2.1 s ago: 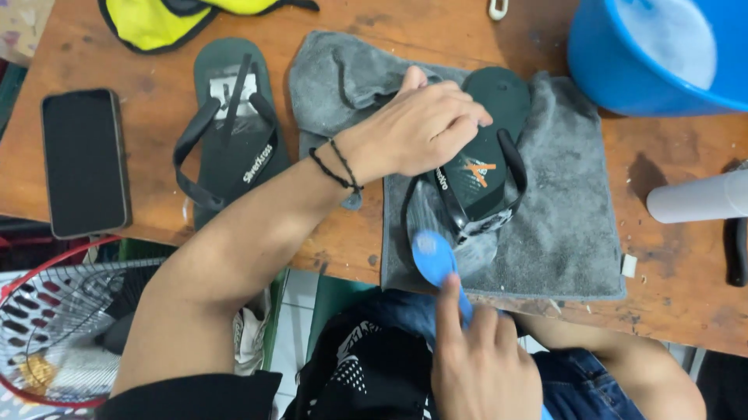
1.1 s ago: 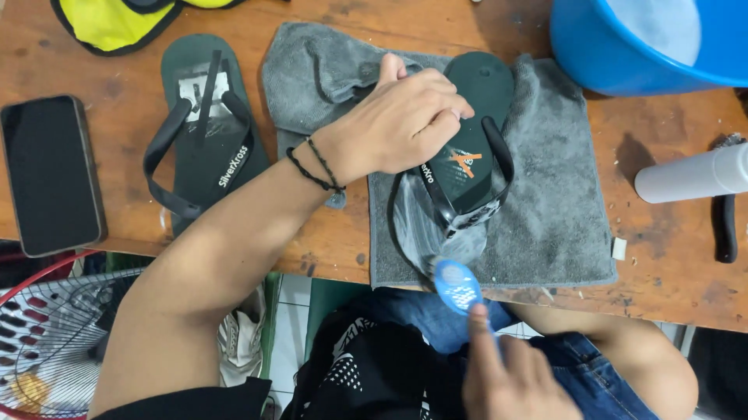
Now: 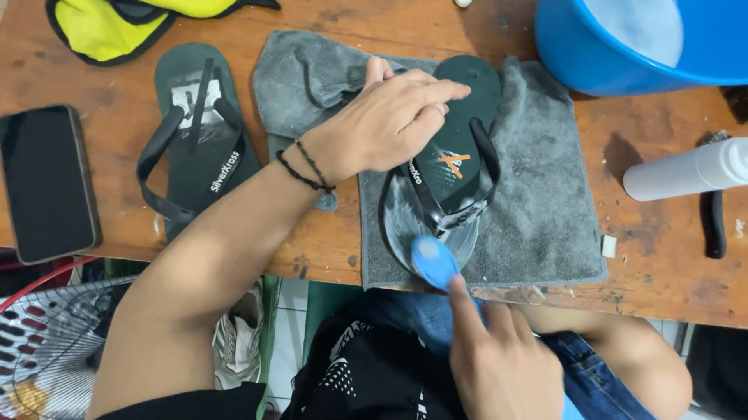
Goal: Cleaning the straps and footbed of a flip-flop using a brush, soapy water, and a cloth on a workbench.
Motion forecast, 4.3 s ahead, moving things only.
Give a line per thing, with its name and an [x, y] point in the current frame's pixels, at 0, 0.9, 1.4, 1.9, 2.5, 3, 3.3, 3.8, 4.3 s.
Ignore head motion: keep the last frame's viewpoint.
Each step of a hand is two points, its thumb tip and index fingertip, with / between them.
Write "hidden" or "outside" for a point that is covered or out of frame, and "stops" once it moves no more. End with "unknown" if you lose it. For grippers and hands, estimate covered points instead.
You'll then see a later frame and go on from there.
blue long-handled brush: [479, 322] [477, 338] [467, 332] [471, 333] [488, 320] [530, 315] [526, 313] [507, 334] [484, 330]
right hand: [475, 320]/[459, 278] [484, 341]/[459, 294] [467, 339]/[446, 292] [469, 339]/[451, 291] [480, 317]/[463, 278] [498, 286]/[499, 280] [492, 290]/[496, 284] [485, 312]/[479, 287] [472, 314]/[456, 291]

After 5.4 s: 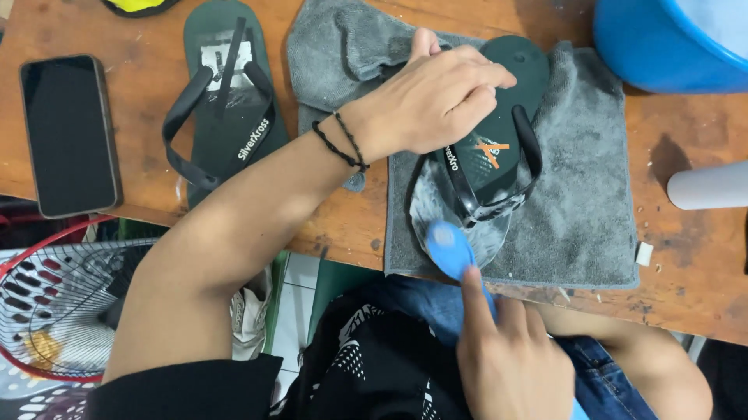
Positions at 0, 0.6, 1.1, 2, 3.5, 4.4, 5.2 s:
blue long-handled brush: [493, 313] [478, 287] [480, 290] [495, 328] [536, 321] [551, 305] [556, 262]
right hand: [488, 315]/[473, 269] [454, 298]/[453, 240] [462, 300]/[457, 243] [490, 329]/[481, 283] [513, 286]/[512, 280] [526, 291]/[531, 256] [529, 228]/[526, 232]

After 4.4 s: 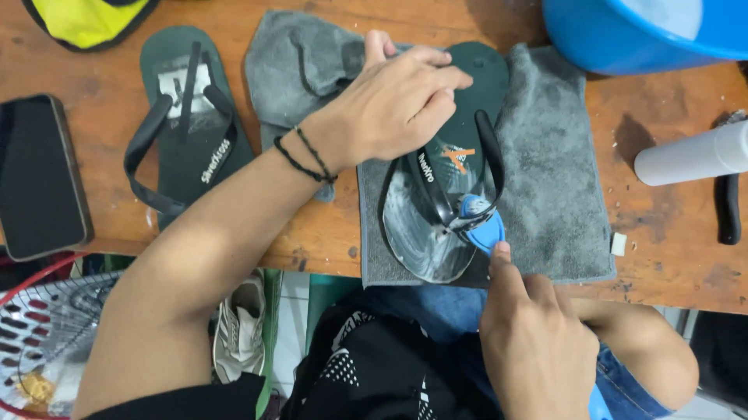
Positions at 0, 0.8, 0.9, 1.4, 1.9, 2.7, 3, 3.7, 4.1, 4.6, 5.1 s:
dark green flip-flop with orange logo: [451, 161] [458, 162] [458, 161] [460, 161] [453, 160] [457, 157] [456, 160] [459, 158] [456, 161] [491, 154] [504, 184]
blue long-handled brush: [528, 294] [531, 251] [536, 290] [540, 310] [541, 314] [479, 311] [461, 283] [457, 281] [595, 348] [670, 317] [722, 330]
left hand: [446, 86]/[467, 90] [448, 84]/[472, 88] [448, 81]/[471, 86] [448, 81]/[472, 85] [456, 93]/[467, 92] [449, 84]/[473, 90] [448, 80]/[475, 87] [448, 80]/[472, 88] [420, 107]/[445, 116] [468, 122]/[473, 122] [469, 207]/[441, 212]
right hand: [504, 283]/[506, 248] [500, 221]/[498, 225] [507, 268]/[501, 241] [515, 298]/[507, 260] [537, 309]/[516, 273] [469, 329]/[454, 271] [441, 285]/[428, 235] [440, 289]/[422, 234] [579, 310]/[574, 309] [636, 298]/[670, 271] [687, 302]/[733, 273]

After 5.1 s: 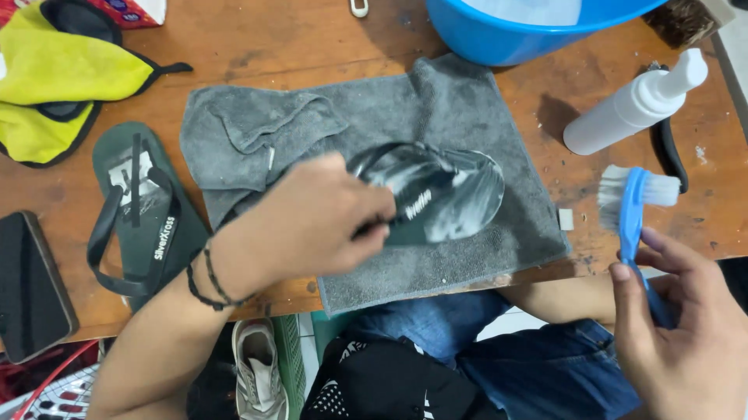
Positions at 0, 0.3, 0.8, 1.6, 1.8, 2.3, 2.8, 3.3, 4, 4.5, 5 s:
dark green flip-flop with orange logo: [400, 201] [399, 219] [379, 221] [379, 221] [393, 219] [392, 218] [392, 222] [393, 219] [394, 222] [388, 213] [393, 212]
blue long-handled brush: [650, 289] [612, 242] [520, 165] stops
grey wiping cloth: [257, 140] [257, 140] [280, 147] [552, 269] [546, 232] [435, 259] [458, 246] [457, 253] [485, 237] [603, 239] [590, 168]
left hand: [387, 226]/[367, 236] [412, 240]/[386, 245] [256, 125]/[269, 119] [441, 279]/[472, 238] [423, 298]/[373, 239] [377, 226]/[346, 235] [379, 227]/[348, 237] [373, 221]/[354, 231] [377, 228]/[351, 235] [381, 240]/[342, 239] [374, 257]/[373, 212]
right hand: [620, 267]/[654, 230] [581, 219]/[598, 193] [503, 155]/[501, 135] [490, 278]/[514, 210] [555, 314]/[551, 201] [433, 253]/[422, 228] [459, 232]/[452, 221] [478, 247]/[445, 229] [492, 226]/[491, 211] [620, 228]/[592, 205] [587, 183]/[617, 140]

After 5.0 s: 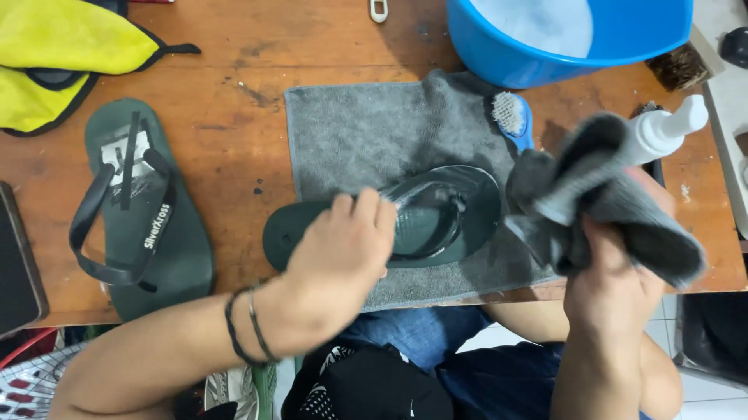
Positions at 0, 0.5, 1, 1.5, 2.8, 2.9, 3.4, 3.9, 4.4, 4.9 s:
dark green flip-flop with orange logo: [395, 222] [388, 232] [384, 234] [389, 227] [389, 224] [389, 223] [396, 227] [397, 226] [389, 224] [390, 228]
grey wiping cloth: [590, 198] [377, 204] [385, 186] [456, 168] [447, 246] [449, 246] [483, 223] [482, 212] [442, 224] [552, 199]
left hand: [371, 265]/[377, 219] [375, 264]/[366, 263] [367, 266]/[385, 231] [360, 258]/[382, 230] [361, 237]/[382, 205] [351, 237]/[382, 205] [347, 241]/[385, 204] [357, 242]/[380, 196] [342, 243]/[383, 195] [383, 272]/[378, 180]
right hand: [591, 213]/[622, 175] [397, 219]/[392, 208] [410, 205]/[391, 194] [493, 205]/[466, 167] [444, 257]/[450, 211] [449, 269]/[457, 224] [473, 256]/[469, 208] [478, 226]/[458, 190] [469, 250]/[441, 169] [555, 226]/[586, 155]

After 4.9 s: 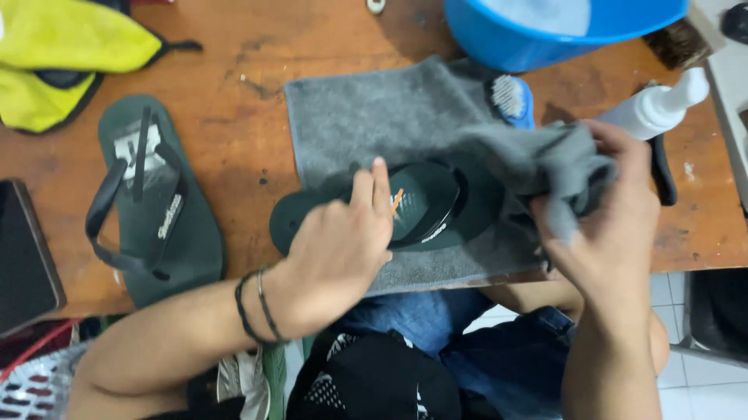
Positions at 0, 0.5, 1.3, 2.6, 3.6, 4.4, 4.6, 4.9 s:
grey wiping cloth: [552, 173] [503, 267] [438, 267] [413, 237] [506, 365] [384, 187] [379, 206] [350, 148]
left hand: [387, 255]/[381, 163] [394, 210]/[364, 200] [392, 213]/[364, 197] [400, 202]/[373, 189] [414, 198]/[397, 209] [377, 165]/[365, 174] [371, 184]/[353, 170] [276, 73]/[341, 73]
right hand: [555, 199]/[584, 128] [567, 295]/[520, 270] [461, 276]/[476, 256] [417, 280]/[407, 233] [610, 395]/[591, 387] [553, 320]/[567, 294] [573, 310]/[585, 289] [483, 305]/[504, 259]

